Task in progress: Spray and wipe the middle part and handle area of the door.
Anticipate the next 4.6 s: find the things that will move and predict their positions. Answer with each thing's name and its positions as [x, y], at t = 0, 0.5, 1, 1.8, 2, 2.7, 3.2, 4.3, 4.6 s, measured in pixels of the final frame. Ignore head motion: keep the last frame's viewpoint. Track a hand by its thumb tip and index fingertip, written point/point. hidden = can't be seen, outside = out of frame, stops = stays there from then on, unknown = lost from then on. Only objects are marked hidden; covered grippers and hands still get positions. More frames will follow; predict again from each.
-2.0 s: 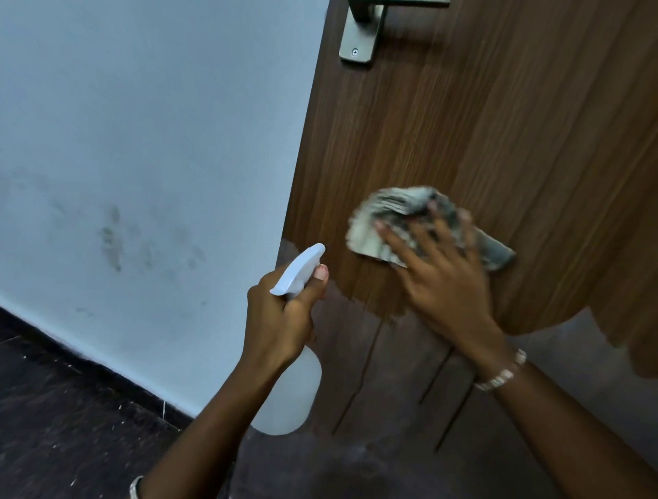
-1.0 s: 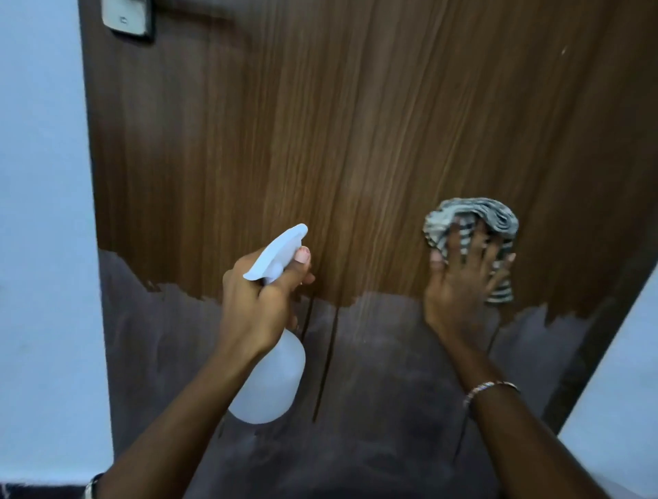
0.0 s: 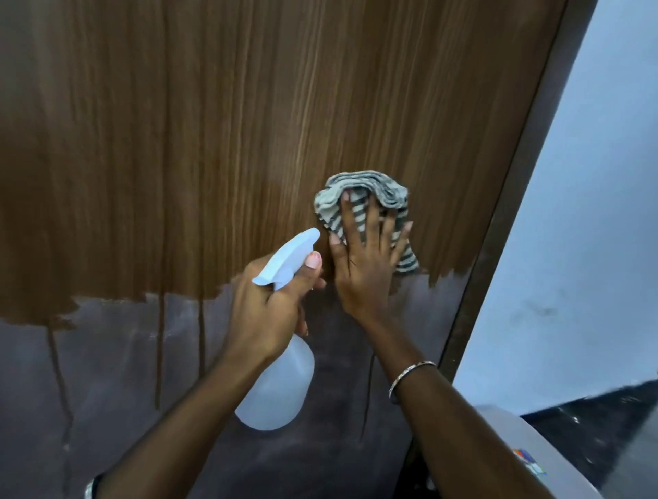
white spray bottle: [280, 333] [322, 315] [346, 379] [327, 366] [320, 369] [304, 378] [300, 381] [274, 384] [266, 388]
striped cleaning cloth: [364, 213] [476, 209] [451, 302] [424, 327] [433, 292] [444, 285] [439, 324] [372, 303] [366, 272]
left hand: [314, 250]/[321, 267] [358, 246]/[360, 258] [380, 310]/[369, 347] [360, 306]/[361, 310] [351, 310]/[351, 309] [337, 312]/[337, 315] [335, 318]/[334, 317] [307, 313]/[311, 320] [302, 317]/[305, 323]
right hand: [340, 232]/[353, 197] [455, 219]/[475, 195] [437, 308]/[454, 288] [410, 330]/[426, 309] [414, 297]/[431, 274] [420, 289]/[441, 267] [420, 330]/[443, 313] [348, 322]/[354, 294] [341, 298]/[345, 264]

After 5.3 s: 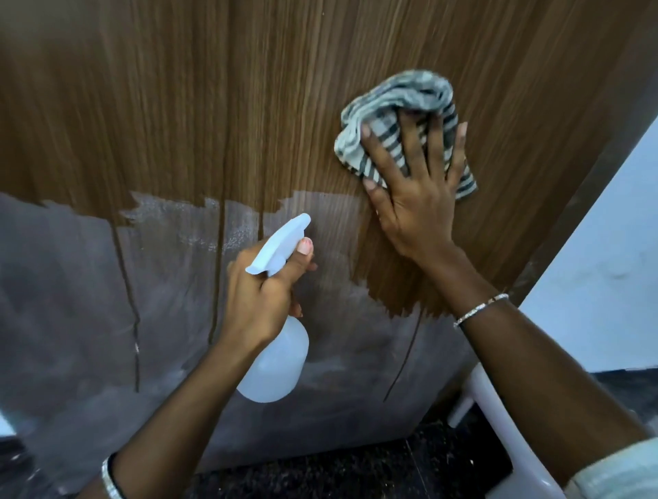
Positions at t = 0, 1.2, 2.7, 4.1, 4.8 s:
white spray bottle: [276, 311] [190, 336] [68, 386] outside outside
striped cleaning cloth: [401, 129] [301, 160] [192, 120] [20, 119] outside
left hand: [305, 240]/[306, 243] [214, 258]/[225, 263] [82, 300]/[91, 294] outside outside
right hand: [369, 170]/[374, 124] [279, 203]/[262, 160] [166, 166]/[141, 109] [35, 175]/outside outside

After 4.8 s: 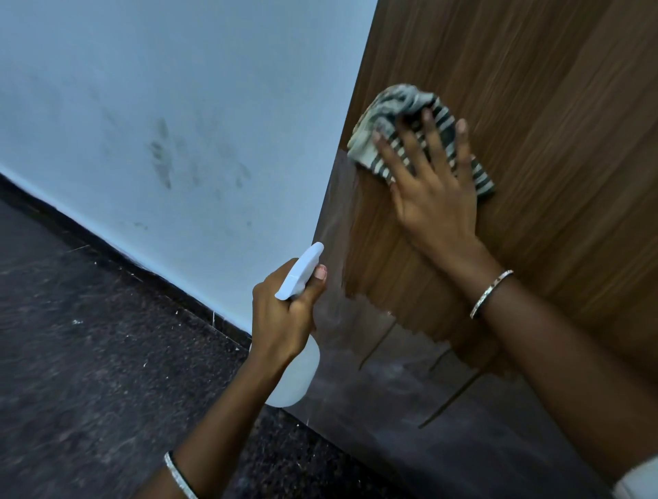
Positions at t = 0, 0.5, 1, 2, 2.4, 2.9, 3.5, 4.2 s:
white spray bottle: [292, 327] [275, 324] [273, 320] [249, 382] [239, 405] [234, 408] [234, 412] [255, 417]
striped cleaning cloth: [411, 139] [350, 254] [332, 238] [327, 302] [395, 324] [306, 345] [311, 321] [348, 320]
left hand: [318, 264]/[322, 273] [301, 262]/[304, 269] [296, 259]/[298, 269] [276, 330]/[269, 346] [277, 353]/[271, 372] [264, 357]/[264, 368] [264, 361]/[261, 376] [279, 372]/[280, 381]
right hand: [398, 172]/[388, 130] [352, 276]/[328, 250] [334, 261]/[313, 234] [331, 320]/[320, 296] [391, 345]/[378, 314] [311, 367]/[297, 343] [312, 346]/[296, 320] [345, 340]/[330, 313]

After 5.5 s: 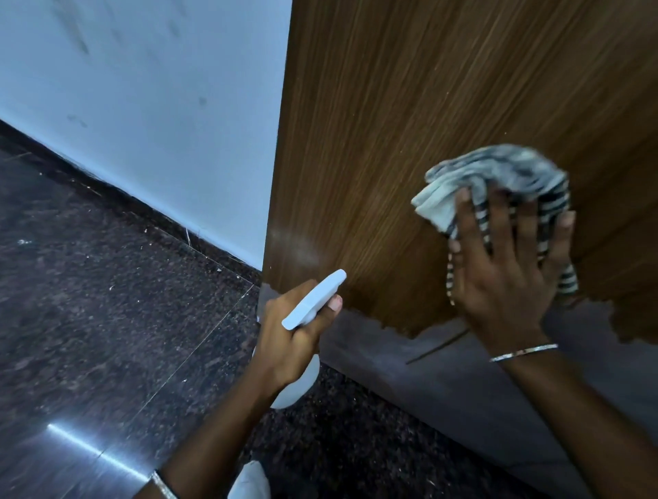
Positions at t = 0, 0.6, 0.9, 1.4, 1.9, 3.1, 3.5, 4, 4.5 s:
white spray bottle: [298, 342] [340, 347] [362, 347] [382, 375] [350, 369] [426, 351] [444, 368] [504, 368] [534, 376]
striped cleaning cloth: [501, 206] [483, 280] [579, 250] [576, 303] [414, 326] [546, 327] [516, 355] outside [609, 309]
left hand: [335, 296]/[333, 300] [380, 304]/[372, 312] [406, 307]/[396, 313] [432, 335]/[411, 347] [388, 323]/[393, 319] [467, 317]/[461, 317] [487, 335]/[477, 332] [548, 334]/[552, 339] [595, 338]/[575, 324]
right hand: [463, 237]/[475, 192] [472, 299]/[464, 263] [530, 271]/[559, 231] [544, 314]/[558, 278] [424, 349]/[406, 321] [518, 334]/[532, 305] [501, 367]/[499, 333] outside [574, 314]/[602, 282]

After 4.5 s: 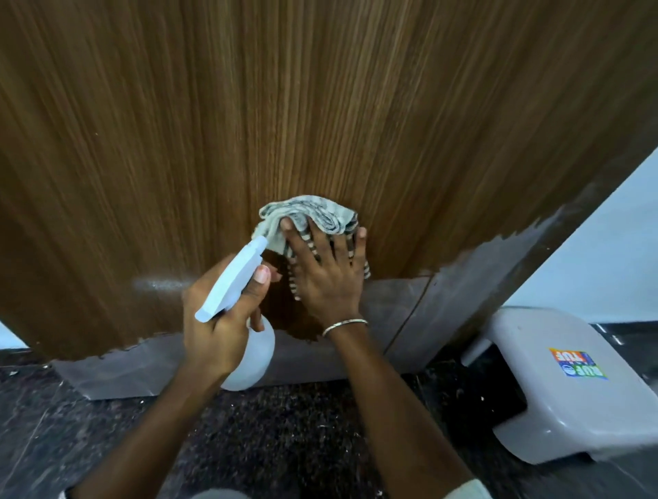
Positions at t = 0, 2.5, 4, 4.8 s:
white spray bottle: [240, 317] [384, 300] [347, 330] [347, 331]
striped cleaning cloth: [311, 233] [636, 112] [501, 220] [467, 282]
left hand: [261, 266]/[265, 260] [412, 254]/[415, 254] [375, 295]/[377, 298] [374, 295]/[377, 299]
right hand: [295, 247]/[294, 215] [594, 143]/[633, 133] [462, 232]/[490, 207] [436, 285]/[464, 277]

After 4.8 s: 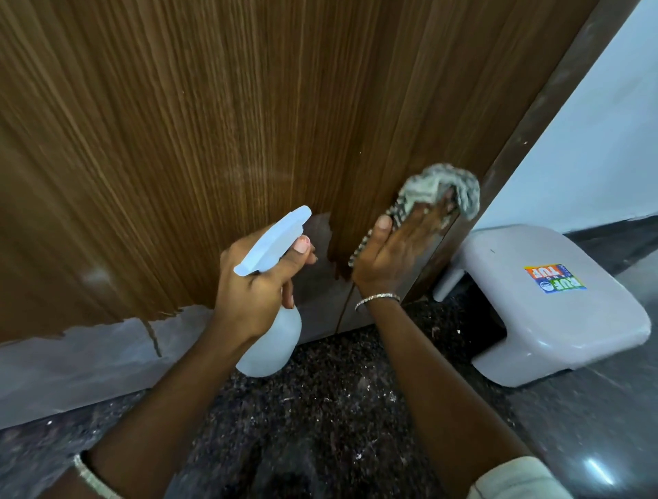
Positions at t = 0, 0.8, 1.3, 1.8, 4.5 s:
white spray bottle: [269, 294] [244, 325] [160, 388] [163, 359] [278, 344]
striped cleaning cloth: [430, 203] [432, 242] [325, 217] [297, 166] hidden
left hand: [299, 237]/[308, 242] [277, 263]/[289, 269] [214, 314]/[216, 332] [203, 288]/[212, 296] [316, 299]/[319, 306]
right hand: [391, 213]/[426, 197] [416, 238]/[435, 245] [289, 255]/[281, 217] [260, 213]/[256, 165] unknown

